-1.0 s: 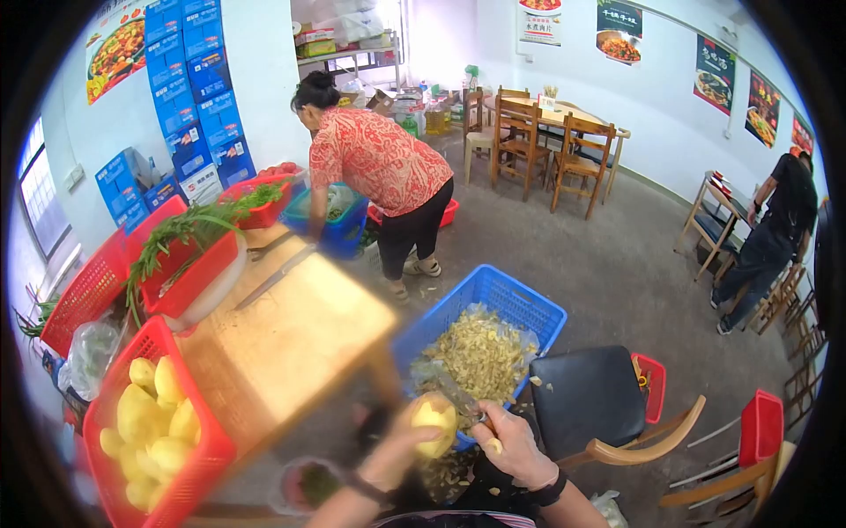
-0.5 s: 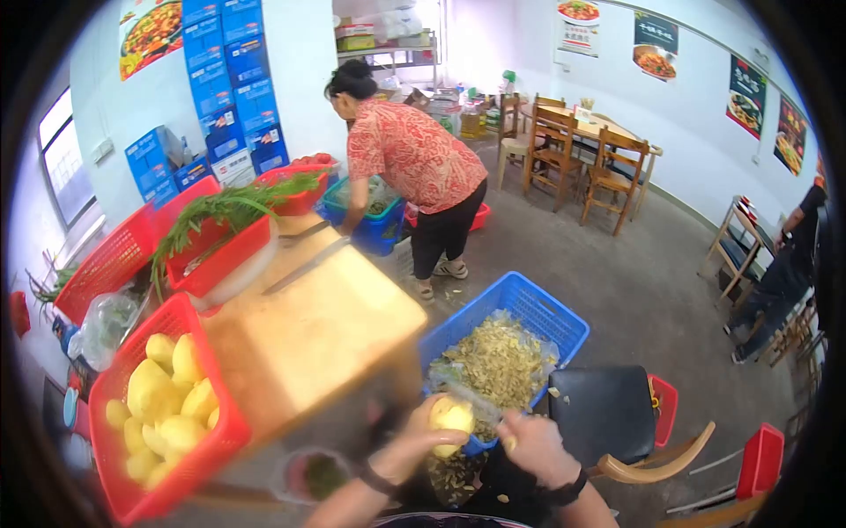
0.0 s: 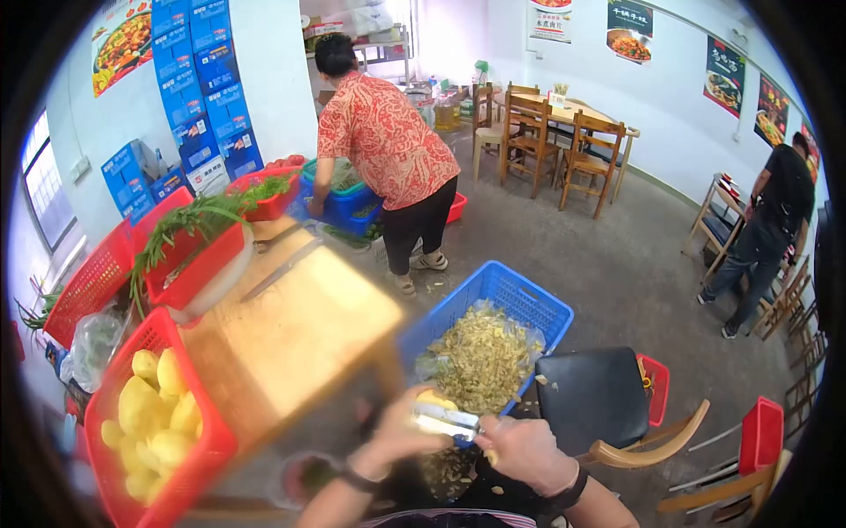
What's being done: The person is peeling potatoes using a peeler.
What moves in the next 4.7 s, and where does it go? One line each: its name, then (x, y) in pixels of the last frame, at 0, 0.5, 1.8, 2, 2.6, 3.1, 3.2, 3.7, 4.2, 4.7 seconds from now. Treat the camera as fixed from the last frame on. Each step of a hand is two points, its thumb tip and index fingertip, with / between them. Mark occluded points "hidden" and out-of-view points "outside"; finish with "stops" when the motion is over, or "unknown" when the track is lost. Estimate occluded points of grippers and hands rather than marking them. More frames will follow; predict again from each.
metal peeler with wooden handle: (457, 422) (470, 417) (484, 393) (461, 413) (505, 386) (474, 403) (497, 382) (474, 407) (494, 384) (474, 411)
left hand: (450, 439)/(438, 387) (444, 458)/(442, 391) (428, 436)/(442, 394) (420, 432)/(434, 399) (407, 413)/(440, 395) (411, 411)/(434, 395) (416, 418)/(437, 389) (439, 435)/(433, 381) (433, 435)/(435, 381) (424, 432)/(430, 377)
right hand: (487, 426)/(499, 419) (488, 429)/(493, 420) (490, 422)/(499, 418) (490, 418)/(498, 414) (505, 406)/(514, 408) (488, 420)/(496, 416) (501, 409)/(508, 407) (485, 422)/(492, 420) (495, 404)/(503, 399) (492, 417)/(496, 411)

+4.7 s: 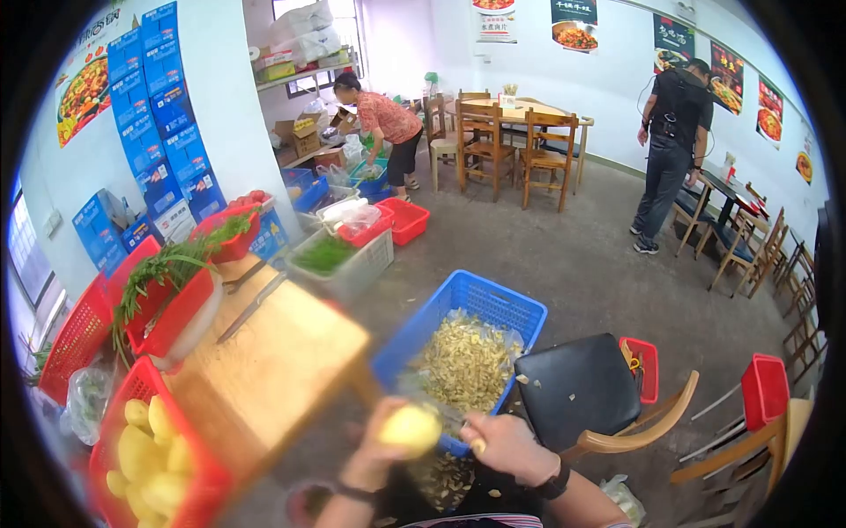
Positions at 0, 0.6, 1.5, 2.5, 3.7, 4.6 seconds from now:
metal peeler with wooden handle: (452, 421) (476, 393) (456, 424) (469, 395) (453, 419) (465, 433)
left hand: (405, 447)/(404, 394) (379, 414)/(415, 402) (389, 411)/(424, 405) (440, 440)/(422, 398) (409, 463)/(422, 407) (364, 422)/(420, 416)
right hand: (469, 424)/(474, 418) (486, 411)/(495, 412) (465, 423)/(467, 425) (476, 422)/(487, 419) (473, 439)/(481, 429) (474, 436)/(476, 429)

